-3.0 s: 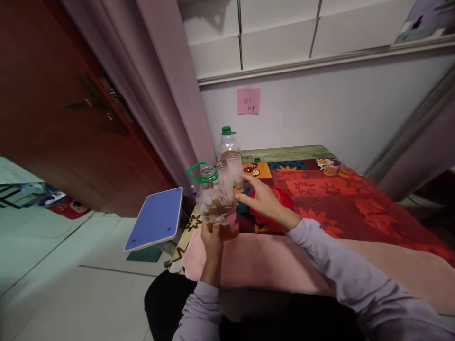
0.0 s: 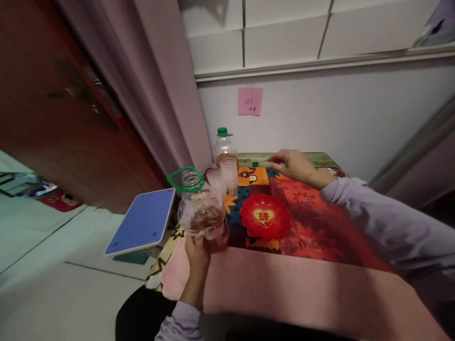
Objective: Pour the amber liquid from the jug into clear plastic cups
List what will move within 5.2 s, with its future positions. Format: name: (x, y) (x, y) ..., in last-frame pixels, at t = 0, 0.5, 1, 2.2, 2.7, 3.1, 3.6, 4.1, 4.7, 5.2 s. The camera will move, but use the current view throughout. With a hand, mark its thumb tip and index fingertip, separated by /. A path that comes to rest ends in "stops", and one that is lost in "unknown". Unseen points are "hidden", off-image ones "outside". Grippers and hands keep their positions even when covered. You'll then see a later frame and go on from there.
open clear jug with green handle: (203, 214) (207, 212) (207, 214) (207, 212) (206, 211) (203, 207) (203, 214) (206, 226) (211, 226) (216, 224)
left hand: (198, 231)/(199, 221) (200, 232)/(202, 223) (200, 233)/(202, 223) (201, 231)/(202, 221) (200, 231)/(202, 221) (196, 232)/(201, 223) (208, 236)/(203, 214) (208, 244)/(186, 218) (211, 242)/(192, 213) (213, 238)/(202, 207)
right hand: (269, 165)/(269, 163) (220, 176)/(216, 170) (219, 180)/(221, 183) (271, 212)/(267, 210) (231, 220)/(239, 195) unknown

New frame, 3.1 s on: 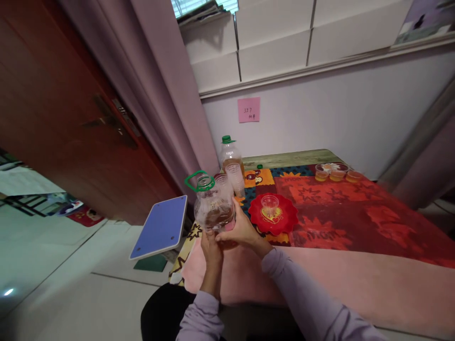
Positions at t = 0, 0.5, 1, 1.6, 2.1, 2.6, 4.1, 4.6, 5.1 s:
open clear jug with green handle: (215, 207) (215, 212) (219, 221) (223, 222) (227, 220) stops
left hand: (211, 228)/(214, 221) (222, 230)/(215, 212) (222, 236)/(201, 217) (225, 236)/(206, 212) (226, 232)/(214, 206) unknown

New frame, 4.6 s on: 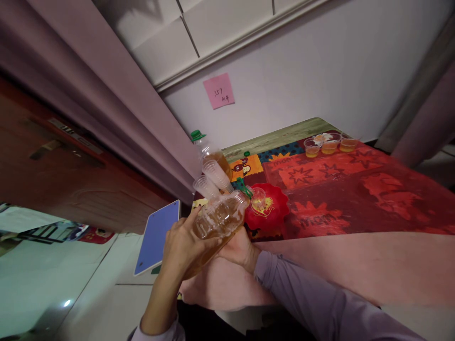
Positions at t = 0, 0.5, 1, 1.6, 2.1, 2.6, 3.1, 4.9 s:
open clear jug with green handle: (213, 228) (212, 228) (213, 228) (213, 228) (213, 228) (213, 228) (213, 228) (184, 238)
left hand: (214, 236)/(198, 208) (214, 235)/(199, 208) (214, 235)/(199, 207) (215, 235)/(199, 207) (215, 235)/(200, 207) (214, 235)/(199, 208) (214, 235)/(199, 207) (195, 252)/(171, 243)
right hand: (228, 210)/(208, 216) (226, 210)/(208, 216) (227, 210)/(207, 216) (227, 211)/(208, 216) (226, 211)/(208, 217) (226, 211)/(209, 218) (226, 211)/(209, 218) (221, 238)/(218, 233)

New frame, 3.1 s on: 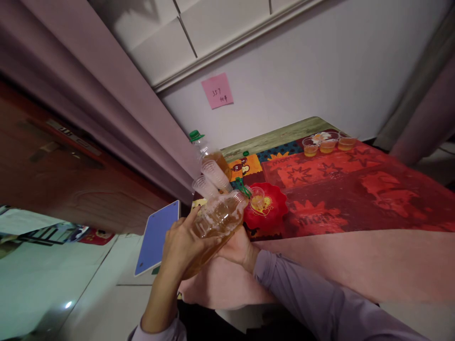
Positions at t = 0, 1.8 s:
open clear jug with green handle: (212, 228) (184, 238)
left hand: (213, 234)/(199, 207) (194, 252)/(171, 243)
right hand: (225, 211)/(208, 218) (220, 237)/(217, 233)

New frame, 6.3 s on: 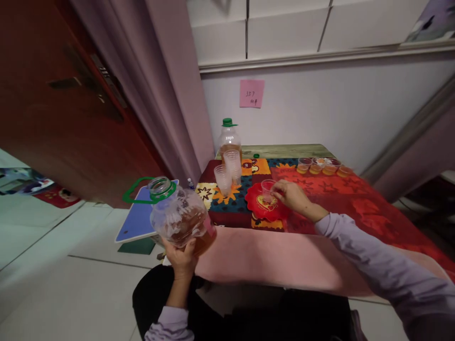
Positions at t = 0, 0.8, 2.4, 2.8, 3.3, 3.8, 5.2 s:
open clear jug with green handle: hidden (179, 218) (227, 199) (228, 198) (231, 197) stops
right hand: (274, 191)/(271, 192) (212, 224)/(216, 206) (232, 211)/(218, 206) (234, 210)/(218, 205) (236, 208)/(220, 204) stops

